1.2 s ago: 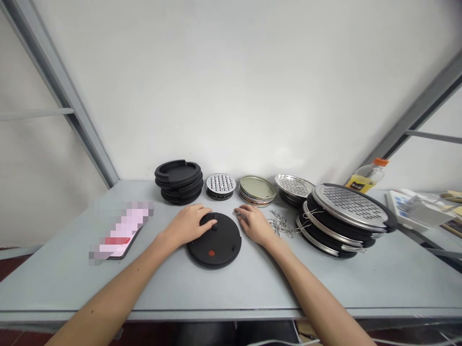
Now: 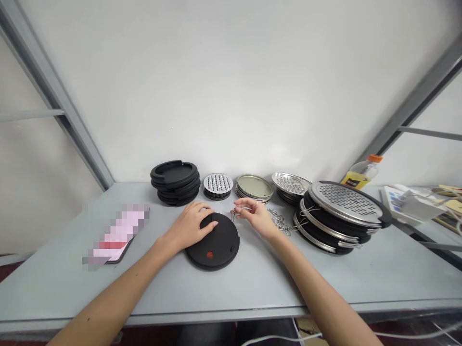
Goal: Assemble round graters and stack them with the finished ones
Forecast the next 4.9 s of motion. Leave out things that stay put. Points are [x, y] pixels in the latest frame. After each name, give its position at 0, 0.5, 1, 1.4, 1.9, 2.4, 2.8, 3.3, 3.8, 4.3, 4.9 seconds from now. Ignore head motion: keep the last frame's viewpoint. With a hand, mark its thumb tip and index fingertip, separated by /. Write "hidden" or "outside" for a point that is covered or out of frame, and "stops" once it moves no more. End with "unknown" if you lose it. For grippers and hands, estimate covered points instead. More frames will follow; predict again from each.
small metal wire clip: [234, 213] [230, 216] [226, 220] [228, 225] [225, 218] [227, 215] [224, 225] [222, 222] [223, 219] [224, 222] [223, 217]
left hand: [216, 221]/[217, 214] [227, 230]/[226, 221] [224, 226]/[227, 227] [225, 230]/[229, 234] [223, 221]/[224, 227] [221, 221]/[221, 215] [219, 221]/[223, 223] [222, 224]/[223, 223] [220, 217]/[225, 216] [222, 222]/[227, 221] [220, 218]/[223, 215]
right hand: [235, 207]/[235, 204] [231, 213]/[231, 208] [229, 216]/[228, 210] [227, 217]/[225, 210] [228, 216]/[226, 218] [231, 212]/[228, 214] [228, 215]/[226, 218] [225, 219]/[222, 221] [226, 215]/[217, 219] [227, 221]/[225, 228] [226, 219]/[225, 220]

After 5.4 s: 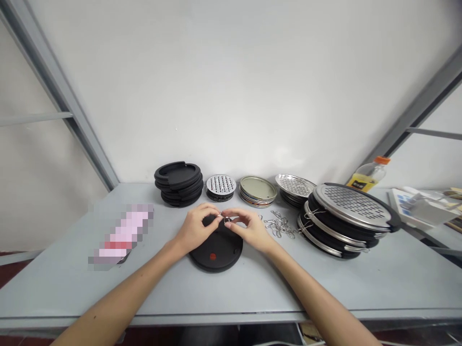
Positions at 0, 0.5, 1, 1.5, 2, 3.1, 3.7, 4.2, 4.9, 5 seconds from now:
small metal wire clip: [226, 219] [223, 218] [218, 212] [221, 213] [228, 216] [218, 213] hidden hidden hidden hidden
left hand: [220, 217]/[222, 219] [220, 218]/[221, 219] [213, 212]/[216, 213] [219, 223]/[213, 209] [219, 223]/[216, 210] [218, 223]/[217, 210] stops
right hand: [226, 224]/[222, 215] [226, 221]/[222, 220] [224, 213]/[217, 211] [224, 213]/[217, 211] [225, 216]/[217, 213] stops

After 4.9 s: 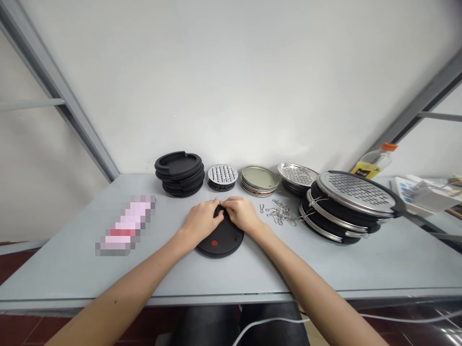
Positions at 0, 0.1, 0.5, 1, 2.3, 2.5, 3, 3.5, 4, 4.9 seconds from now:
round black and steel grater with red dot: [219, 230] [219, 229] [219, 228] [219, 230] [218, 231] [218, 232] [218, 230] [226, 224] [227, 222] [230, 219]
small metal wire clip: hidden hidden hidden hidden [226, 205] [227, 204] [228, 201] [234, 197] stops
left hand: [220, 211]/[220, 202] [220, 211]/[219, 202] [220, 211]/[219, 206] [220, 210]/[218, 206] [221, 211]/[224, 205] [221, 210]/[225, 204] [220, 208]/[218, 195] [221, 235]/[219, 200] unknown
right hand: [227, 205]/[218, 206] [227, 206]/[218, 206] [226, 207]/[218, 207] [225, 208]/[219, 209] [234, 206]/[224, 209] [232, 205]/[222, 204] [232, 198]/[227, 196] [236, 196]/[236, 191] [234, 195]/[231, 190] [234, 199]/[228, 189]

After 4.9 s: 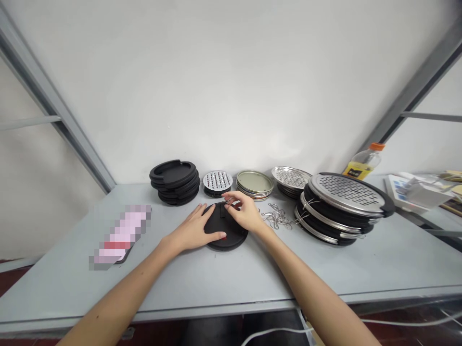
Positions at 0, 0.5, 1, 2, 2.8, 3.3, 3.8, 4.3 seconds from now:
right hand: [229, 205]/[223, 196] [226, 210]/[218, 196] [226, 217]/[222, 187] [260, 179]/[229, 182] [246, 188]/[238, 189] [244, 191]/[238, 190] [245, 189]/[238, 189] [230, 198]/[227, 197]

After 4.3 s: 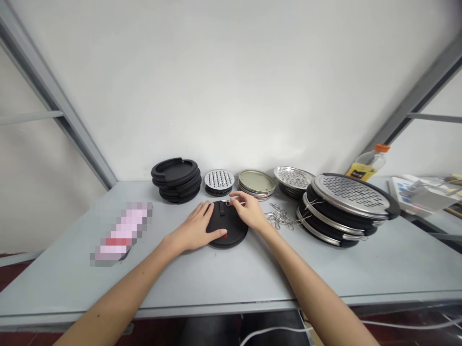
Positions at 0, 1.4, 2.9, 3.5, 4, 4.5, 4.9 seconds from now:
round black and steel grater with red dot: [226, 224] [226, 224] [226, 224] [226, 224] [225, 223] [218, 204] [224, 217]

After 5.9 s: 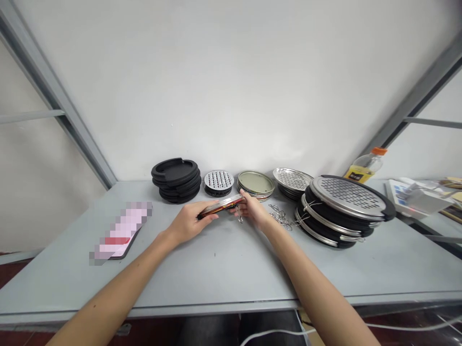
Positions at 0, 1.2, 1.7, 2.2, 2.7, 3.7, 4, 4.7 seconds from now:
round black and steel grater with red dot: [221, 207] [218, 206] [220, 205] [219, 203] [220, 203] [216, 204] [214, 198] [219, 201]
small metal wire clip: [239, 215] [227, 203] [228, 202] [230, 199] [229, 200] [220, 200] [204, 188] [196, 209]
left hand: [217, 216]/[220, 202] [208, 200]/[207, 184] [207, 199]/[210, 187] [206, 198]/[208, 187] [207, 198]/[209, 189] [205, 196]/[208, 190] [195, 186]/[201, 182] [182, 185]/[196, 180]
right hand: [239, 190]/[232, 202] [237, 191]/[234, 196] [236, 191]/[227, 185] [238, 189]/[229, 184] [237, 189]/[229, 185] [242, 188]/[228, 187] [239, 190]/[226, 187] [232, 220]/[226, 201]

